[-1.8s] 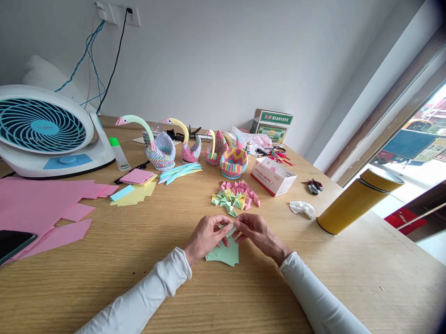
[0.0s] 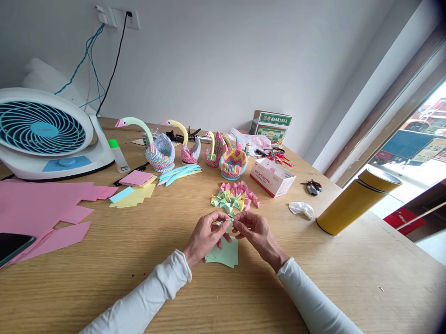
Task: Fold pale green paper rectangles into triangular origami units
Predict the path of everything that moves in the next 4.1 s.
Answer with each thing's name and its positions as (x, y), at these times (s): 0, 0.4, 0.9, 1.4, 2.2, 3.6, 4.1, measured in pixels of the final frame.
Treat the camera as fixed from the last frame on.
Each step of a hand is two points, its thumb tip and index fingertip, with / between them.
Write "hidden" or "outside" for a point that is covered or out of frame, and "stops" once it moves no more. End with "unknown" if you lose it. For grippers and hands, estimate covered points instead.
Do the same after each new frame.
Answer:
left hand: (234, 222)/(232, 224) (234, 221)/(231, 218) (230, 216)/(232, 221) (235, 223)/(236, 226) (237, 225)/(235, 227) (233, 221)/(225, 216) (234, 221)/(233, 226)
right hand: (234, 222)/(234, 224) (238, 219)/(238, 218) (236, 221)/(236, 223) (237, 222)/(237, 214) (237, 223)/(236, 218) (235, 222)/(235, 225) (234, 222)/(234, 229)

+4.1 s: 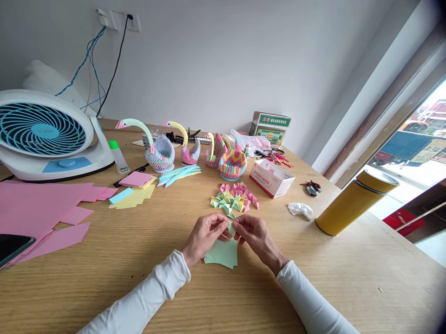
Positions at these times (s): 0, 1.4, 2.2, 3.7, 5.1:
left hand: (233, 222)/(232, 227) (231, 220)/(231, 221) (233, 220)/(232, 223) (224, 228)/(233, 229) (232, 226)/(237, 218)

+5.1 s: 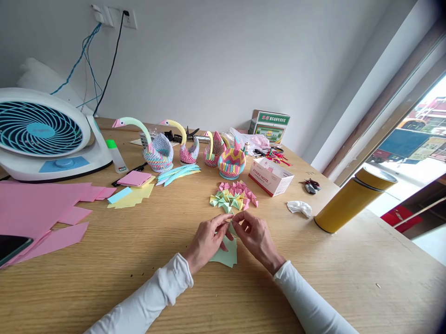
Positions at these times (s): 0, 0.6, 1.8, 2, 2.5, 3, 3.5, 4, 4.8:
left hand: (231, 225)/(236, 217) (230, 215)/(227, 218) (230, 217)/(230, 221) (230, 217)/(231, 222) (231, 221)/(231, 221) (229, 220)/(229, 223) (228, 219)/(228, 220) (228, 218)/(229, 222) (231, 219)/(233, 226)
right hand: (236, 224)/(234, 227) (241, 212)/(240, 218) (231, 220)/(227, 220) (230, 222)/(227, 221) (229, 226)/(224, 224) (229, 227)/(222, 222) (233, 219)/(226, 218) (233, 221)/(224, 215) (237, 221)/(227, 212)

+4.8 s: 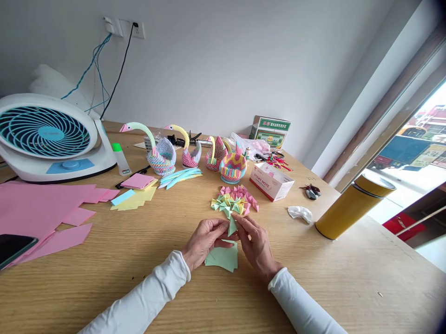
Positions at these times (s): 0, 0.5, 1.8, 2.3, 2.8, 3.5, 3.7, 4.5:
right hand: (238, 225)/(228, 216) (240, 225)/(230, 216) (237, 224)/(229, 220) (235, 226)/(229, 222) (237, 226)/(231, 220) (237, 224)/(230, 228) (235, 226)/(231, 223) (235, 225)/(235, 228)

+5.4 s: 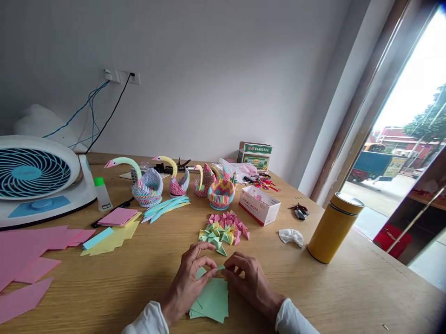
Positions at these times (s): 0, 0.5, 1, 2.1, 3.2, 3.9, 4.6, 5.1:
right hand: (224, 272)/(223, 273) (225, 275)/(229, 282) (223, 273)/(221, 276) (224, 269)/(221, 273) (221, 273)/(230, 283) (225, 269)/(224, 275) stops

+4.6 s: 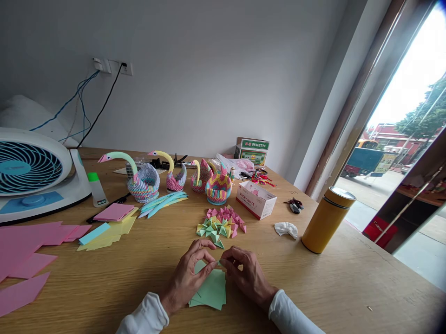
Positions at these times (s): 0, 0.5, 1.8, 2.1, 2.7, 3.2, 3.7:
left hand: (214, 260)/(212, 268) (214, 258)/(214, 263) (215, 260)/(215, 266) (215, 262)/(214, 266) (214, 258)/(216, 259) (214, 259)/(215, 263) (214, 258)/(215, 263)

